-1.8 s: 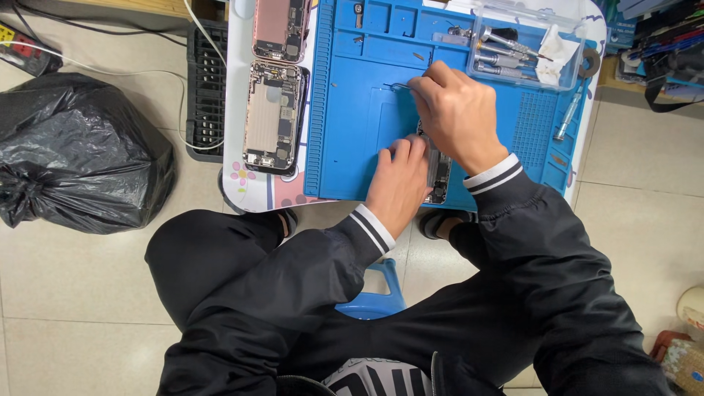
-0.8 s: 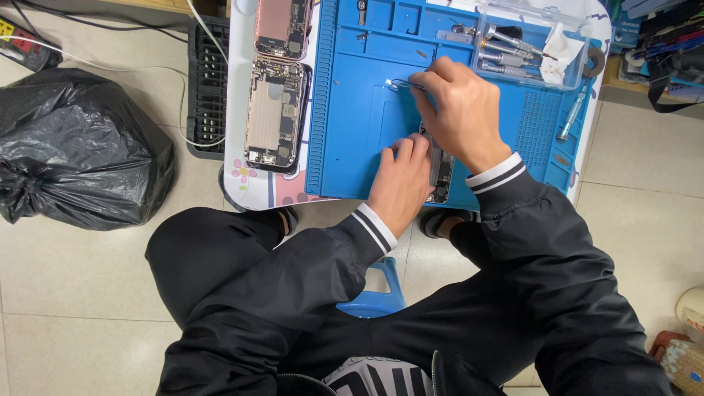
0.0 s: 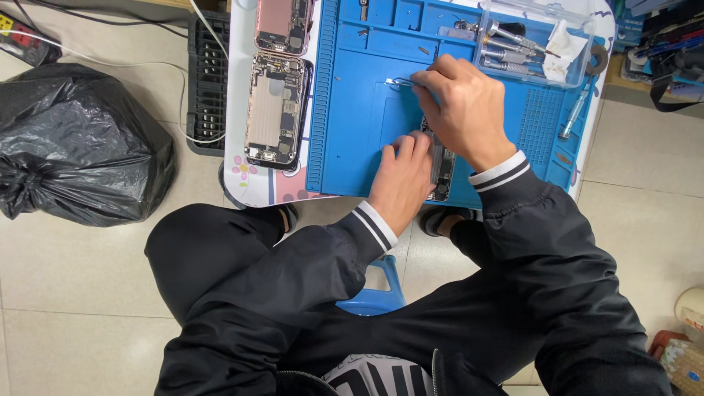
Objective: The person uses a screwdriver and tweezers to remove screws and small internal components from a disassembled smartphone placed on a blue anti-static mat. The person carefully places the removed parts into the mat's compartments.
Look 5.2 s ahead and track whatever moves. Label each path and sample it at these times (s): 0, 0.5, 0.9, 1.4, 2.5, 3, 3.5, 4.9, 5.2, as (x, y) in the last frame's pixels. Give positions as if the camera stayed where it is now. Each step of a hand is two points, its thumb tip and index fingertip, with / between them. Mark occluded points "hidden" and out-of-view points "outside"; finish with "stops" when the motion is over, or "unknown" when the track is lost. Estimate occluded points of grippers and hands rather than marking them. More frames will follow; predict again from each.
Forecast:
curved metal tweezers: (411, 82) (410, 82) (411, 83) (411, 84) (421, 82) (510, 122) (466, 140) (456, 137) (461, 133)
left hand: (434, 182)/(416, 153) (434, 180)/(416, 154) (434, 180)/(415, 153) (433, 180)/(416, 152) (433, 181)/(415, 152) (436, 184)/(427, 138) stops
right hand: (418, 79)/(416, 79) (417, 80)/(414, 80) (416, 80)/(414, 82) (417, 81)/(417, 82) (422, 77)/(422, 76) (511, 122)/(508, 118) (468, 141)/(462, 130) (457, 133)/(453, 128) (464, 128)/(460, 123)

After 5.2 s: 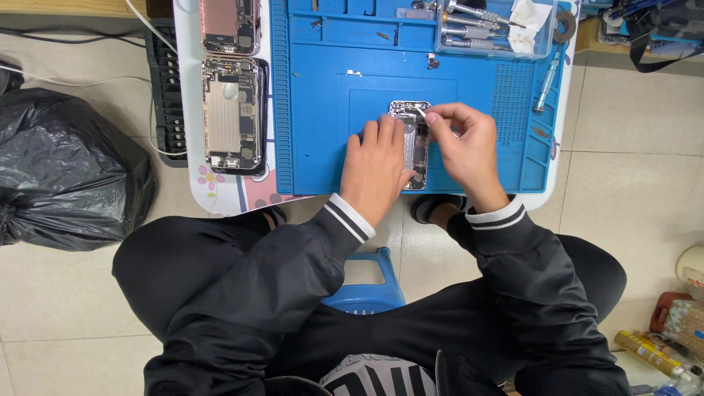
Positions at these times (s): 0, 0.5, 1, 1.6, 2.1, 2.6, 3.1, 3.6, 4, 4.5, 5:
curved metal tweezers: (429, 119) (429, 118) (431, 115) (471, 83) (440, 83) (434, 85) (434, 85) (432, 88) (465, 84) (483, 107) (476, 109)
small black phone component: (409, 112) (412, 111) (416, 108) (333, 34) (316, 21) (316, 24) (316, 25) (318, 28) (310, 33) stops
left hand: (412, 175)/(395, 125) (413, 126)/(415, 107) (410, 113)/(423, 102) (339, 29)/(335, 32) (311, 21)/(314, 18) (309, 29)/(311, 19) (309, 29)/(306, 21) (312, 33)/(306, 13) (322, 49)/(316, 39) (402, 165)/(394, 140) (412, 170)/(396, 122)
right hand: (431, 114)/(426, 109) (434, 113)/(427, 111) (435, 111)/(427, 109) (488, 85)/(482, 81) (457, 85)/(450, 84) (447, 87)/(442, 85) (446, 87)/(441, 85) (443, 89)/(438, 89) (471, 91)/(461, 71) (495, 115)/(492, 107) (483, 117)/(490, 106)

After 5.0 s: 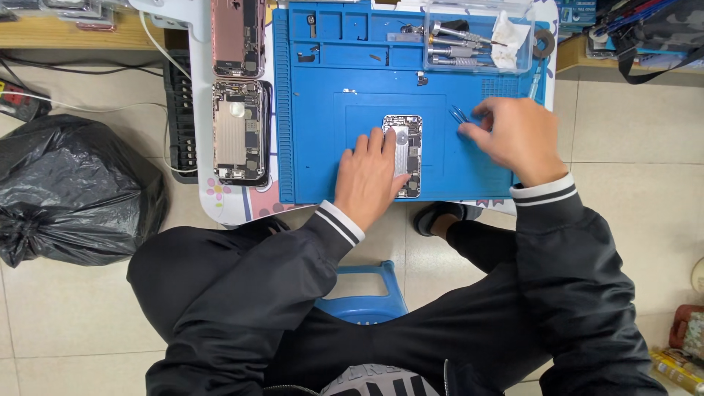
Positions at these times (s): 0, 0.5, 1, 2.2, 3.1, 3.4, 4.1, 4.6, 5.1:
curved metal tweezers: (465, 120) (476, 132) (476, 132) hidden hidden hidden hidden hidden hidden
silver precision screwdriver: (536, 85) (533, 91) (542, 83) (410, 102) (401, 103) (404, 101) (401, 109) stops
right hand: (470, 127)/(477, 116) (526, 95)/(543, 106) (544, 96)/(553, 100) (412, 105)/(418, 103) (399, 103)/(406, 101) (401, 99)/(413, 104) (405, 105)/(397, 98) (392, 107)/(409, 101) (408, 109)/(402, 100)

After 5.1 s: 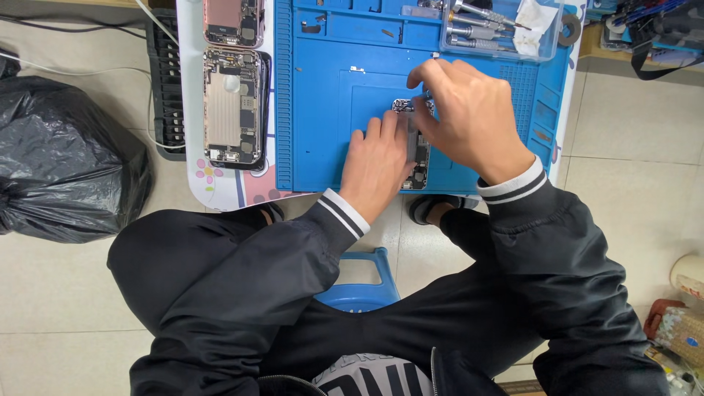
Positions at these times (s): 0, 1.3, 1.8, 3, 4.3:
silver precision screwdriver: (428, 100) (427, 97) (426, 98) (454, 73) (470, 69)
left hand: (413, 163)/(398, 118) (412, 163)/(398, 117) (412, 163)/(398, 114) (424, 130)/(398, 86) (431, 130)/(402, 79)
right hand: (424, 95)/(419, 84) (419, 94)/(422, 86) (423, 100)/(422, 88) (439, 70)/(454, 67) (456, 66)/(473, 64)

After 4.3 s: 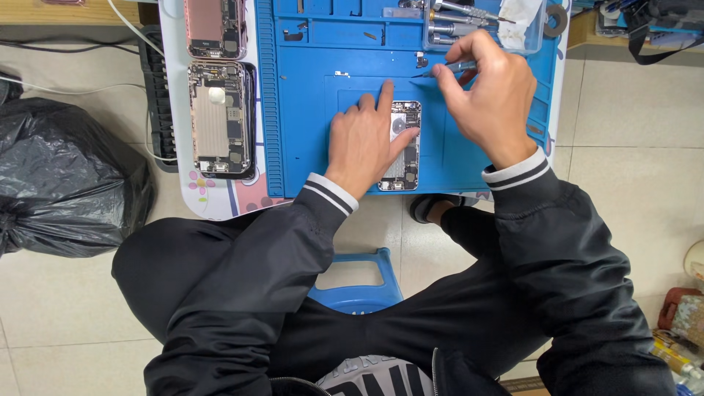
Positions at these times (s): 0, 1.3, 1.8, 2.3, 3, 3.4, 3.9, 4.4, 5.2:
silver precision screwdriver: (451, 68) (439, 86) (416, 96) (410, 97) (401, 95) (409, 95) stops
left hand: (419, 130)/(386, 81) (414, 172)/(387, 118) (412, 163)/(381, 115) stops
right hand: (437, 66)/(454, 63) (424, 78)/(436, 73) (400, 90)/(407, 87) (397, 86)/(406, 91) (387, 85)/(402, 89) (401, 92)/(394, 66) (390, 83)/(400, 81) (391, 87)/(401, 79) (405, 100)/(396, 86)

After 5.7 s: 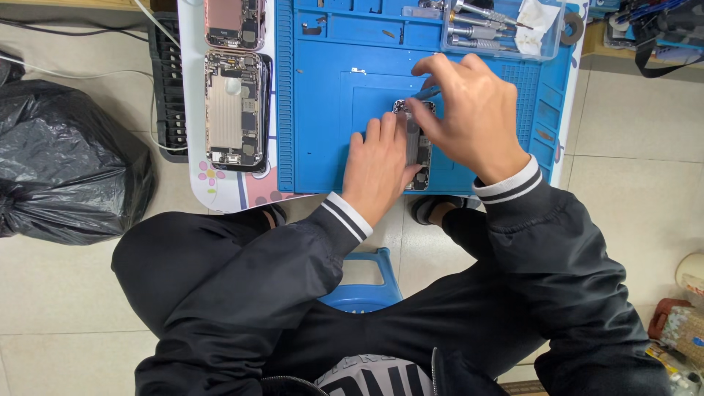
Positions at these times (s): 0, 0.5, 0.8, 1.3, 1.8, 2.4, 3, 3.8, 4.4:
silver precision screwdriver: (427, 93) (434, 85) (435, 80) (438, 78) (439, 78) (445, 76) (436, 88) (420, 93) (424, 92)
left hand: (419, 165)/(396, 117) (419, 165)/(398, 112) (420, 164)/(398, 111) (415, 138)/(383, 95) (417, 136)/(391, 91) (418, 146)/(383, 97) (413, 163)/(396, 109) stops
right hand: (412, 96)/(420, 74) (424, 91)/(429, 75) (418, 84)/(429, 71) (419, 83)/(432, 70) (419, 83)/(432, 72) (427, 78)/(441, 66) (423, 89)/(427, 78) (414, 88)/(405, 72) (424, 83)/(419, 78)

